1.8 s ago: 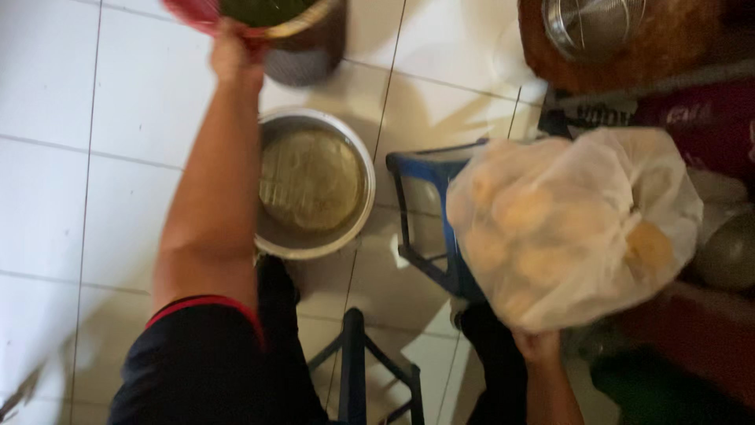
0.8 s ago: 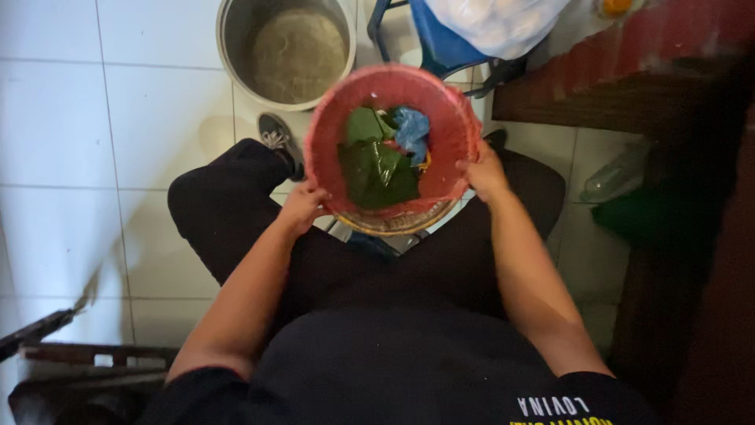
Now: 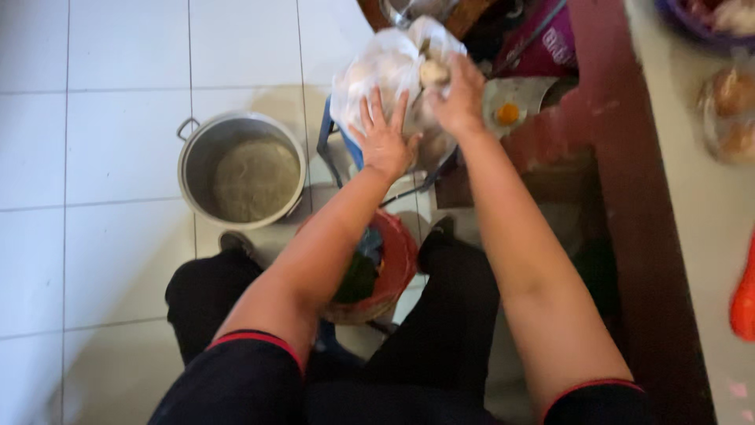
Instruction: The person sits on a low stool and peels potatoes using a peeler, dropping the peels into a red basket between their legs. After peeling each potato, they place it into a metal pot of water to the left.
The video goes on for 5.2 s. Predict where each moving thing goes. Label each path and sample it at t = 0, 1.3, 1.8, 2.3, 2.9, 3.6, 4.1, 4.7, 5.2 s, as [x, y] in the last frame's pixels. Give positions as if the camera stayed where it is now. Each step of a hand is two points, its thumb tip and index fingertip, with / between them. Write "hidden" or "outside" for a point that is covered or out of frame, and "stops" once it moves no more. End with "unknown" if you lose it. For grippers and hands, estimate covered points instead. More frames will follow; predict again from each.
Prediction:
red plastic-lined basket: [368, 267] [374, 247] [347, 242] stops
potato: [433, 73] [467, 187] [385, 251] [357, 279] [343, 267] [342, 269] [359, 276] [340, 267] [341, 274]
orange peeler: [744, 295] [744, 295] [744, 295] [515, 291] [349, 288] [357, 278] [373, 252] [353, 278] [369, 247]
left hand: [416, 142]/[406, 92] [327, 219]/[324, 216] [362, 225]/[379, 230] [337, 257]/[364, 267] [326, 249]/[347, 252] [325, 250]/[348, 255] [341, 254]/[361, 265] [322, 250]/[339, 252] [331, 251]/[346, 251]
right hand: [434, 92]/[453, 54] [482, 199]/[470, 192] [420, 263]/[427, 233] [611, 280]/[620, 273] [358, 299]/[373, 297] [366, 288]/[379, 294] [376, 257]/[385, 266] [361, 289]/[375, 289] [378, 256]/[386, 267]

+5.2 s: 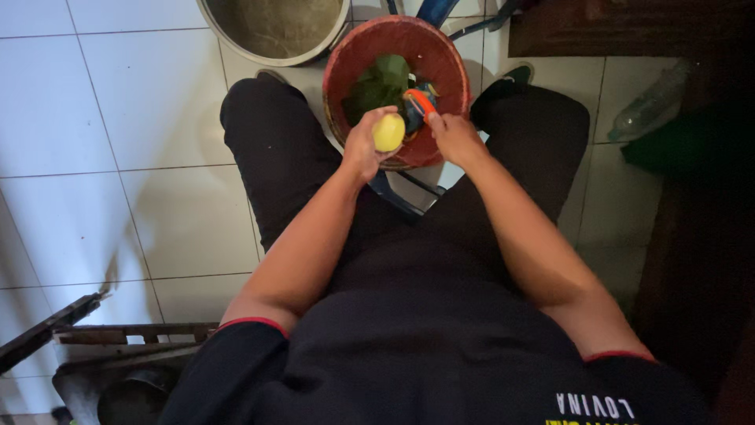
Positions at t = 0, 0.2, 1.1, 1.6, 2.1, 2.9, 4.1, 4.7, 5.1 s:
potato: [389, 131] [388, 131] [384, 123] [383, 123] [399, 134] [411, 144] [385, 121] [403, 134] [384, 124]
orange peeler: [422, 104] [416, 114] [417, 109] [395, 142] [425, 108] [429, 111] [425, 104] [409, 109] [404, 122]
left hand: [377, 108]/[394, 111] [371, 107]/[388, 116] [369, 103]/[387, 111] [365, 105]/[380, 109] [384, 112]/[401, 123] [400, 120]/[416, 131] [371, 102]/[392, 114] [393, 114]/[408, 130] [367, 104]/[390, 110]
right hand: [431, 118]/[439, 134] [426, 124]/[440, 132] [425, 123]/[427, 142] [405, 156]/[422, 157] [432, 115]/[441, 129] [435, 119]/[447, 131] [433, 123]/[439, 139] [420, 123]/[432, 133] [418, 142]/[430, 149]

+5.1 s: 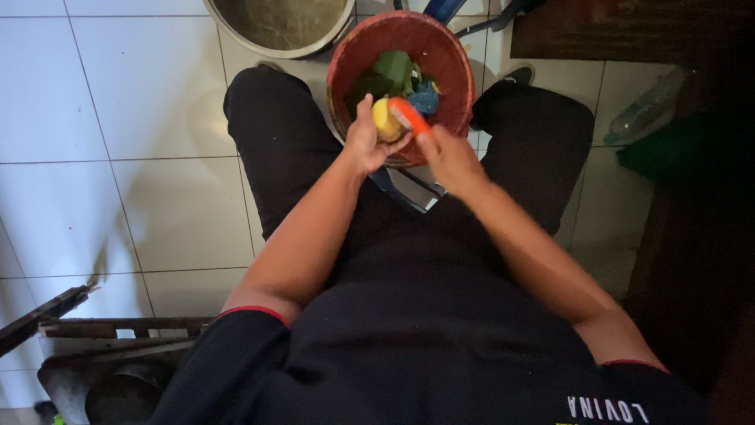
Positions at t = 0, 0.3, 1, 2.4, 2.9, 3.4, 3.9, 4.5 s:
potato: [387, 119] [387, 123] [396, 126] [393, 128] [403, 131] [389, 118] [407, 128] [410, 134]
orange peeler: [410, 118] [402, 128] [412, 96] [407, 124] [429, 110] [400, 133] [430, 107] [426, 109]
left hand: [371, 98]/[393, 105] [373, 102]/[394, 113] [385, 104]/[405, 113] [376, 105]/[398, 114] [389, 111]/[405, 120] [369, 102]/[385, 106] [398, 111]/[410, 111] [393, 113]/[408, 119]
right hand: [423, 138]/[433, 146] [414, 144]/[429, 148] [402, 117]/[419, 108] [415, 138]/[432, 144] [434, 117]/[439, 132] [410, 151]/[425, 148] [439, 113]/[445, 131] [433, 125]/[446, 137]

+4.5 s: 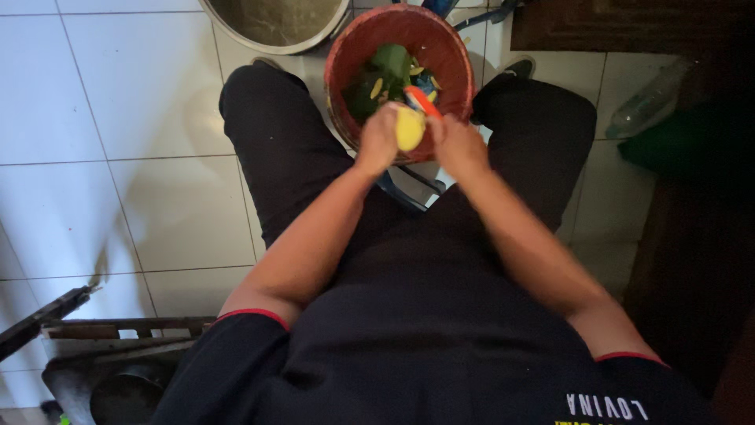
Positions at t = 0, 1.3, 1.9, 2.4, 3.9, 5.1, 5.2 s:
potato: [408, 129] [409, 121] [393, 118] [405, 119] [399, 125] [412, 139] [405, 124]
orange peeler: [423, 103] [435, 90] [410, 122] [433, 94] [416, 114] [420, 101] [428, 99]
left hand: [390, 107]/[406, 113] [395, 100]/[405, 104] [381, 96]/[400, 106] [418, 129]/[415, 107] [409, 139]/[398, 111] [415, 154]/[414, 122] [421, 145]/[416, 117]
right hand: [431, 118]/[445, 131] [418, 127]/[422, 108] [418, 139]/[431, 136] [443, 112]/[451, 131] [419, 124]/[435, 138] [430, 114]/[442, 131] [438, 106]/[447, 125]

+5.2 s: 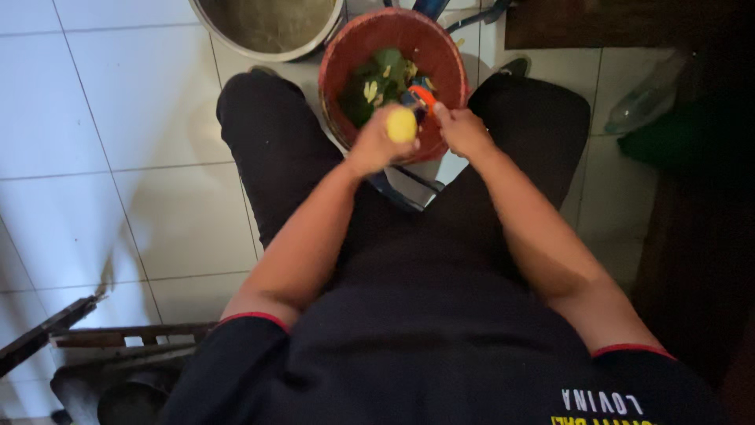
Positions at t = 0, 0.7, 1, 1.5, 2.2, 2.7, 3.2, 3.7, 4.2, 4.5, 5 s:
potato: [401, 124] [406, 129] [402, 119] [405, 126] [283, 42] hidden hidden hidden hidden outside outside
orange peeler: [425, 98] [438, 90] [431, 109] [418, 96] [408, 146] [399, 150] [382, 132] [374, 128] [378, 114] [423, 73] [398, 115]
potato: hidden hidden hidden hidden hidden hidden hidden hidden outside outside [370, 110]
left hand: [418, 144]/[412, 116] [419, 151]/[417, 111] [414, 142]/[408, 99] [408, 141]/[403, 105] [301, 44]/[273, 38] outside outside outside outside outside [345, 82]/[370, 90]
right hand: [435, 105]/[444, 124] [446, 102]/[453, 126] [438, 122]/[448, 139] [427, 114]/[439, 130] [410, 157]/[415, 169] [399, 160]/[403, 171] [383, 142]/[385, 142] [376, 141]/[384, 151] [381, 129]/[387, 135] [427, 87]/[419, 103] [414, 128]/[425, 134]

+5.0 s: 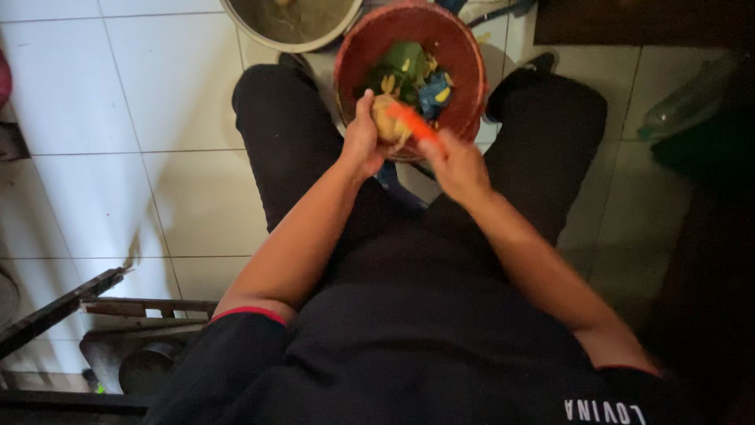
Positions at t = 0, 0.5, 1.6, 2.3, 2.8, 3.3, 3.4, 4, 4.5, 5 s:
orange peeler: [416, 126] [428, 107] [424, 99] [402, 129] [408, 114] [427, 108] [436, 100] [439, 99] [399, 129] [431, 113]
potato: [389, 119] [397, 118] [426, 133] [390, 113] [391, 124] [392, 118] [391, 119] [393, 113] [389, 113] [413, 134]
left hand: [367, 92]/[391, 100] [378, 89]/[405, 100] [405, 103]/[424, 113] [371, 95]/[392, 104] [390, 105]/[402, 113] [371, 94]/[390, 102] [370, 95]/[385, 105] [378, 91]/[401, 103] [374, 93]/[391, 99] [400, 106]/[414, 114]
right hand: [432, 141]/[443, 146] [434, 124]/[446, 133] [432, 114]/[442, 127] [407, 144]/[427, 145] [414, 125]/[430, 139] [434, 119]/[446, 134] [438, 116]/[453, 128] [438, 118]/[451, 125] [405, 142]/[425, 144] [436, 114]/[445, 135]

